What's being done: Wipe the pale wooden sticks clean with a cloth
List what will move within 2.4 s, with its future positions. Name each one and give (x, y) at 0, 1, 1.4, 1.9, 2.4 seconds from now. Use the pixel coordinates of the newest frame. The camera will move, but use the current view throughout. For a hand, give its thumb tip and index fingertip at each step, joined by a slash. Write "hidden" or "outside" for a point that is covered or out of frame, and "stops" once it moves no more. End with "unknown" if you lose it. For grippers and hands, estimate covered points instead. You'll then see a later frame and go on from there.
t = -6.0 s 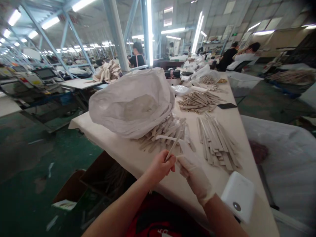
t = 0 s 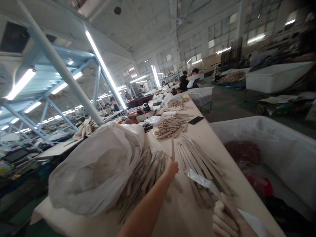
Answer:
pale flat stick: (173, 154) (165, 210) (166, 236) outside outside
translucent white plastic sleeves: (206, 184) outside (202, 226) (195, 223) (189, 222)
left hand: (180, 163)/(181, 165) outside outside outside outside
right hand: (218, 197)/(219, 215) outside (193, 215)/(194, 226) (179, 230)/(183, 236) outside

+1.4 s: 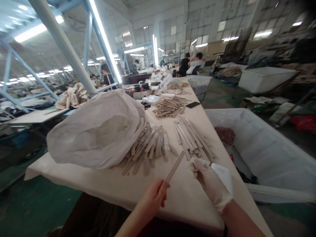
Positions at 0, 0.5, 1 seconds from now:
pale flat stick: (171, 174) (176, 181) (176, 172)
translucent white plastic sleeves: (200, 165) (197, 163) (193, 162)
left hand: (166, 182)/(170, 189) (169, 188)/(172, 196) (164, 184)/(164, 189)
right hand: (195, 159)/(193, 166) (185, 166)/(185, 172) (177, 176)/(173, 182)

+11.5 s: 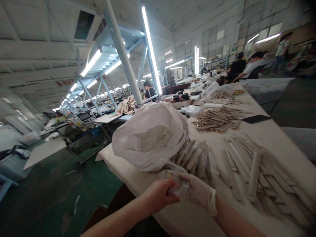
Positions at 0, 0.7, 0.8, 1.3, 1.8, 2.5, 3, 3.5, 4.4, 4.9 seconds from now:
bunch of translucent white plastic sleeves: (178, 184) (182, 190) (184, 193) (192, 195) (196, 206) (190, 170) (195, 169) (190, 178) (183, 177) (172, 179)
left hand: (178, 201)/(179, 195) (178, 180)/(178, 181) (180, 179)/(179, 180) (194, 213)/(195, 215) (185, 201)/(194, 197) (163, 141)/(163, 140) unknown
right hand: (175, 174)/(170, 174) (180, 187)/(175, 190) (179, 190)/(175, 196) (188, 183)/(186, 183) (191, 189)/(190, 201) (187, 173)/(184, 166) (189, 167)/(183, 165) (184, 176)/(178, 172) (175, 171)/(171, 169) (166, 171)/(168, 178)

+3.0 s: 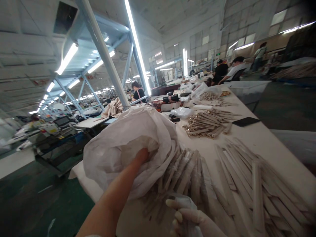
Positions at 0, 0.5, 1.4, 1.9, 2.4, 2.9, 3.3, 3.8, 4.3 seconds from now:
bunch of translucent white plastic sleeves: (188, 212) (181, 235) outside (154, 235) outside outside outside outside outside
right hand: (180, 211)/(171, 203) (172, 234)/(164, 220) (155, 235)/(151, 223) (145, 220)/(147, 233) (153, 226)/(150, 229) outside/(144, 229) outside/(146, 227) (150, 228)/(149, 220) (152, 230)/(155, 230)

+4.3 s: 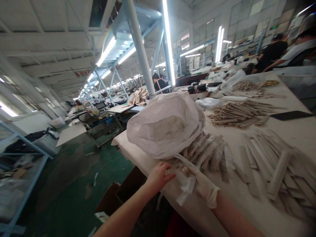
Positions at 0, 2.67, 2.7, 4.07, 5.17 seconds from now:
bunch of translucent white plastic sleeves: (186, 182) (252, 191) (253, 191) (257, 236) hidden
left hand: (176, 178)/(174, 171) (171, 126)/(171, 128) (170, 125)/(171, 127) (248, 192)/(234, 186) (264, 152)/(261, 152)

